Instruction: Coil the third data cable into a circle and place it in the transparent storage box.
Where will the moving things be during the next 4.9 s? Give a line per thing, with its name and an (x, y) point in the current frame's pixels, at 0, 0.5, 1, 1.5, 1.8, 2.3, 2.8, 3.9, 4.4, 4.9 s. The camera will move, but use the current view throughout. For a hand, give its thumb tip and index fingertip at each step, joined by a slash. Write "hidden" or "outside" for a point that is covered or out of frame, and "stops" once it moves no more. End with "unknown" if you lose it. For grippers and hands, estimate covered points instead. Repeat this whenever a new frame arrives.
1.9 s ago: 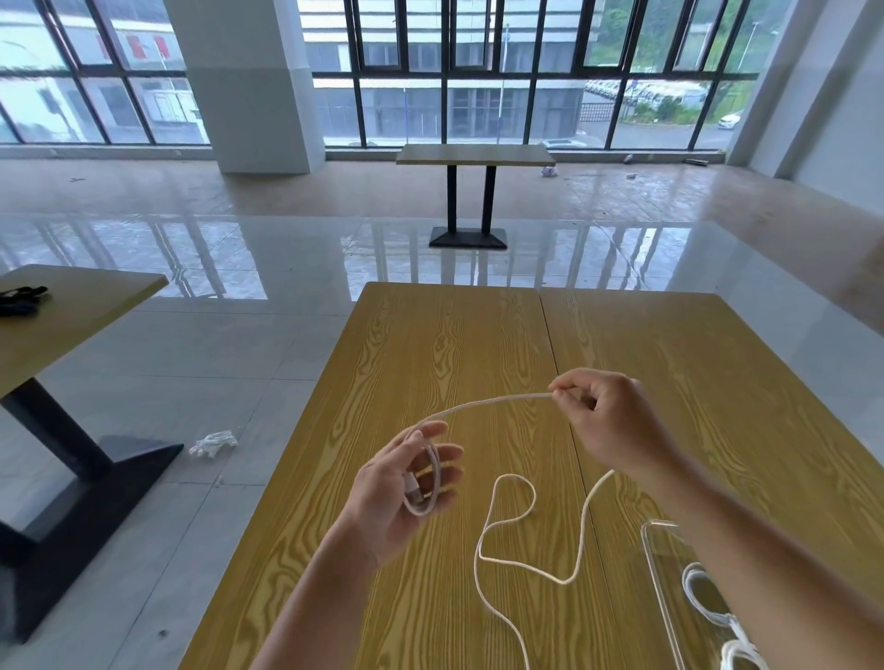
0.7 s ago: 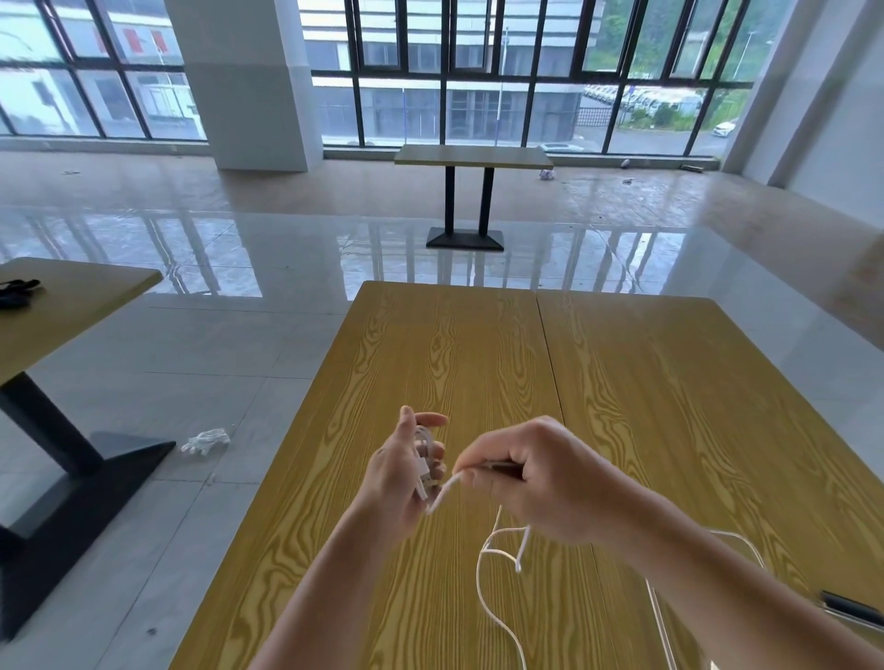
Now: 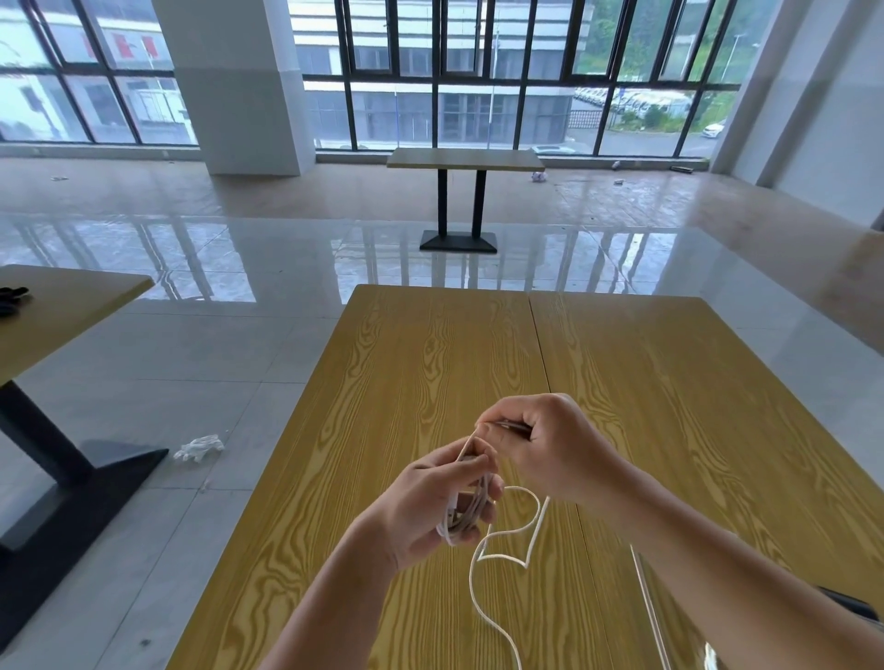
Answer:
white data cable: (464, 508) (435, 464) (413, 459) (394, 488) (430, 484) (452, 499) (398, 456) (376, 455) (445, 475) (462, 498)
left hand: (498, 466)/(503, 476) (425, 425)/(452, 415) (392, 422)/(411, 415) (383, 435)/(402, 439) (432, 423)/(461, 443) (483, 449)/(493, 462) (390, 416)/(417, 405) (350, 410)/(368, 411) (449, 411)/(475, 433) (490, 439)/(496, 464)
right hand: (482, 426)/(473, 439) (518, 428)/(505, 431) (473, 487)/(471, 505) (459, 478)/(454, 498) (466, 429)/(469, 455) (482, 422)/(478, 440) (525, 414)/(513, 427) (468, 500)/(473, 528) (475, 433)/(478, 460) (490, 424)/(483, 438)

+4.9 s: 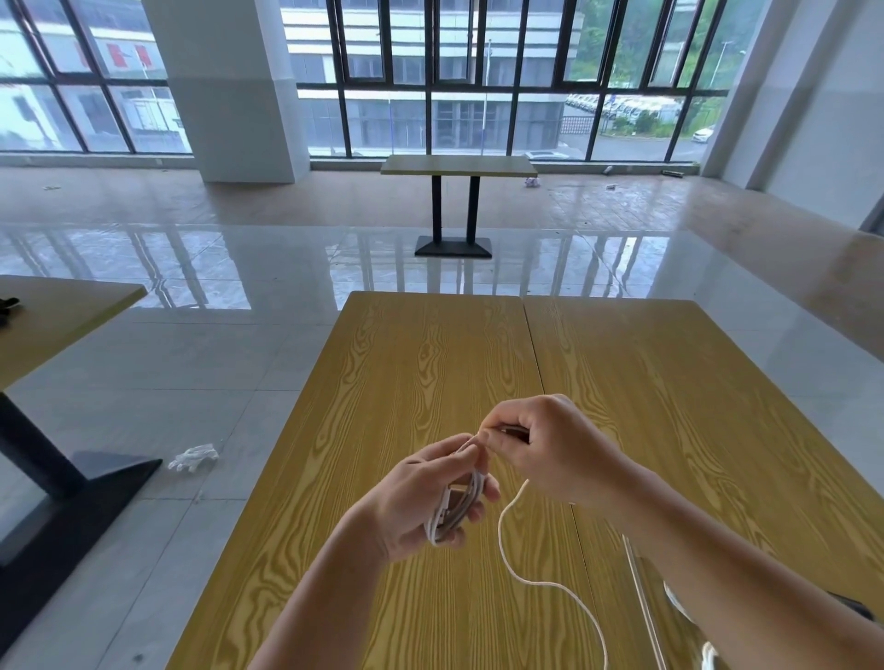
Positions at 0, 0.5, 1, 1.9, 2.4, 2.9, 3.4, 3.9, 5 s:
white data cable: (454, 506) (421, 466) (396, 442) (438, 476) (448, 516) (429, 480) (421, 463) (400, 472) (451, 499)
left hand: (482, 445)/(488, 470) (406, 419)/(439, 413) (368, 405)/(391, 402) (435, 415)/(468, 439) (489, 496)/(490, 501) (435, 434)/(464, 431) (415, 419)/(424, 416) (387, 427)/(406, 428) (476, 487)/(490, 474)
right hand: (481, 430)/(475, 445) (493, 427)/(490, 449) (475, 467)/(482, 492) (466, 447)/(462, 465) (467, 453)/(475, 463) (498, 439)/(493, 463) (473, 476)/(503, 508) (460, 506)/(485, 531) (500, 421)/(489, 418)

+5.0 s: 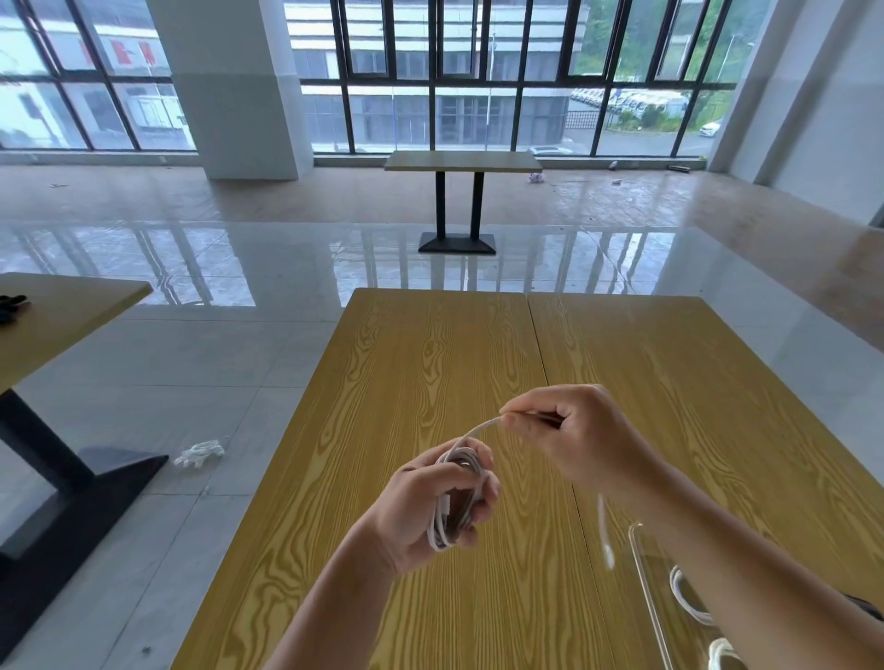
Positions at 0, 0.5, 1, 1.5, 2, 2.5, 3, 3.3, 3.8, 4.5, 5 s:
white data cable: (457, 497) (461, 466) (413, 453) (424, 470) (472, 506) (484, 518) (481, 484) (474, 473) (481, 467) stops
left hand: (482, 485)/(496, 472) (464, 440)/(476, 415) (403, 418)/(404, 407) (409, 412)/(440, 429) (476, 421)/(514, 485) (515, 519)/(519, 501) (500, 468)/(502, 418) (477, 454)/(489, 427) (471, 447)/(495, 427) stops
right hand: (506, 419)/(495, 416) (499, 429)/(506, 447) (487, 482)/(479, 495) (462, 485)/(461, 502) (472, 452)/(475, 460) (478, 454)/(482, 460) (520, 430)/(504, 430) (537, 469)/(530, 479) (534, 447)/(528, 448) (527, 436)/(523, 443) (520, 441)/(516, 445)

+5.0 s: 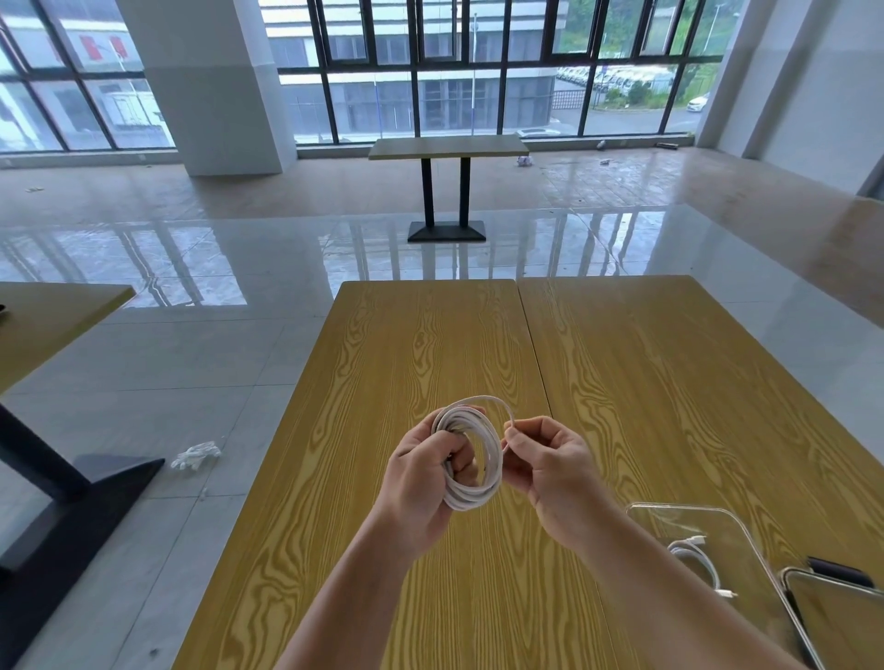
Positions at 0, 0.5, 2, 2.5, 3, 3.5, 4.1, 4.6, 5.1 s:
white data cable: (468, 456) (475, 464) (462, 443) (449, 460) (460, 448) (467, 446) (475, 450) (484, 430) (490, 462)
left hand: (459, 445)/(484, 422) (462, 459)/(480, 435) (453, 454)/(477, 425) (437, 449)/(457, 426) (452, 432)/(457, 423) (459, 436)/(474, 421) (460, 437)/(485, 423) (471, 435)/(498, 421) (487, 409)/(504, 410)
right hand: (506, 432)/(502, 436) (504, 439)/(502, 442) (453, 496)/(450, 474) (579, 418)/(557, 421) (526, 467)/(517, 463) (496, 456)/(486, 456) (511, 459)/(486, 431) (482, 468)/(490, 429) (496, 468)/(499, 459)

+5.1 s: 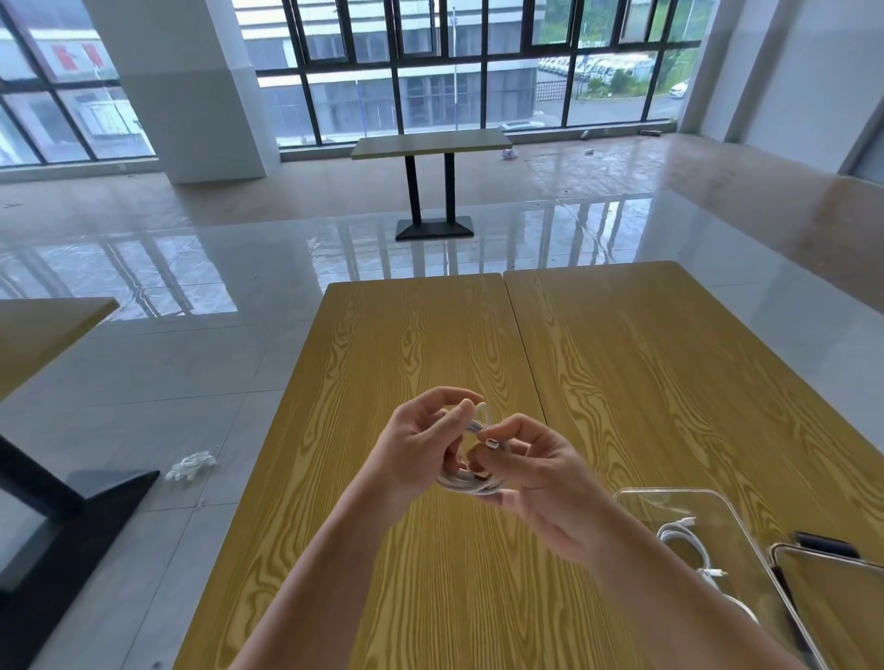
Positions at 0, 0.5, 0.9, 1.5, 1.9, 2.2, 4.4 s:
white data cable: (470, 456) (467, 448) (477, 468) (560, 477) (665, 507) (703, 544) (663, 611)
left hand: (466, 403)/(483, 403) (440, 388)/(461, 397) (460, 403)/(477, 425) (520, 450)/(534, 451) (628, 480)/(642, 480) (671, 509)/(685, 512) (658, 548)/(650, 565)
right hand: (474, 461)/(477, 452) (512, 451)/(523, 449) (502, 474)/(515, 469) (587, 485)/(587, 466) (694, 523)/(690, 504) (734, 560)/(733, 547) (709, 623)/(696, 625)

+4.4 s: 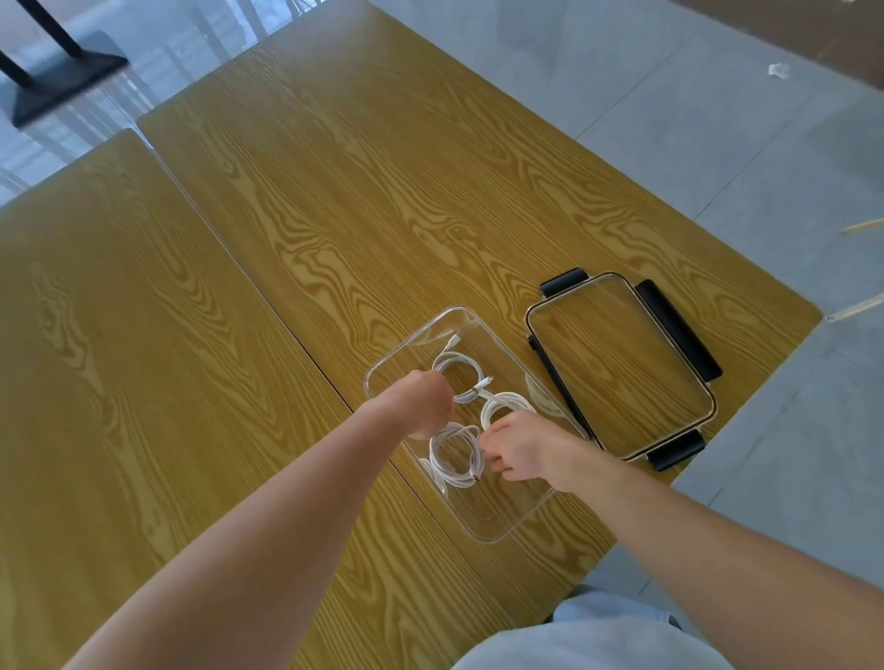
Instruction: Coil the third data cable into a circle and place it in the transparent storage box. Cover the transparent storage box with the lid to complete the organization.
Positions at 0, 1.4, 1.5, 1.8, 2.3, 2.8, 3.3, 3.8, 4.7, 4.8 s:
clear lid with black latches: (620, 366) (620, 366) (620, 366) (627, 365) (615, 370) (614, 371) (639, 340) (622, 326) (497, 399) (488, 405)
left hand: (428, 404)/(431, 419) (570, 281)/(573, 290) (572, 281)/(574, 290) (565, 289)/(562, 294) (562, 291)/(545, 275) (562, 289)/(551, 287) (567, 254)/(562, 256) (526, 231)/(524, 234) (393, 302)/(391, 307) (388, 309)/(386, 312)
right hand: (487, 447)/(482, 449) (793, 413)/(752, 413) (794, 418)/(755, 417) (765, 433)/(739, 431) (699, 437)/(703, 435) (686, 424)/(697, 443) (725, 392)/(728, 403) (724, 378)/(728, 384) (604, 446)/(614, 446) (593, 454)/(604, 454)

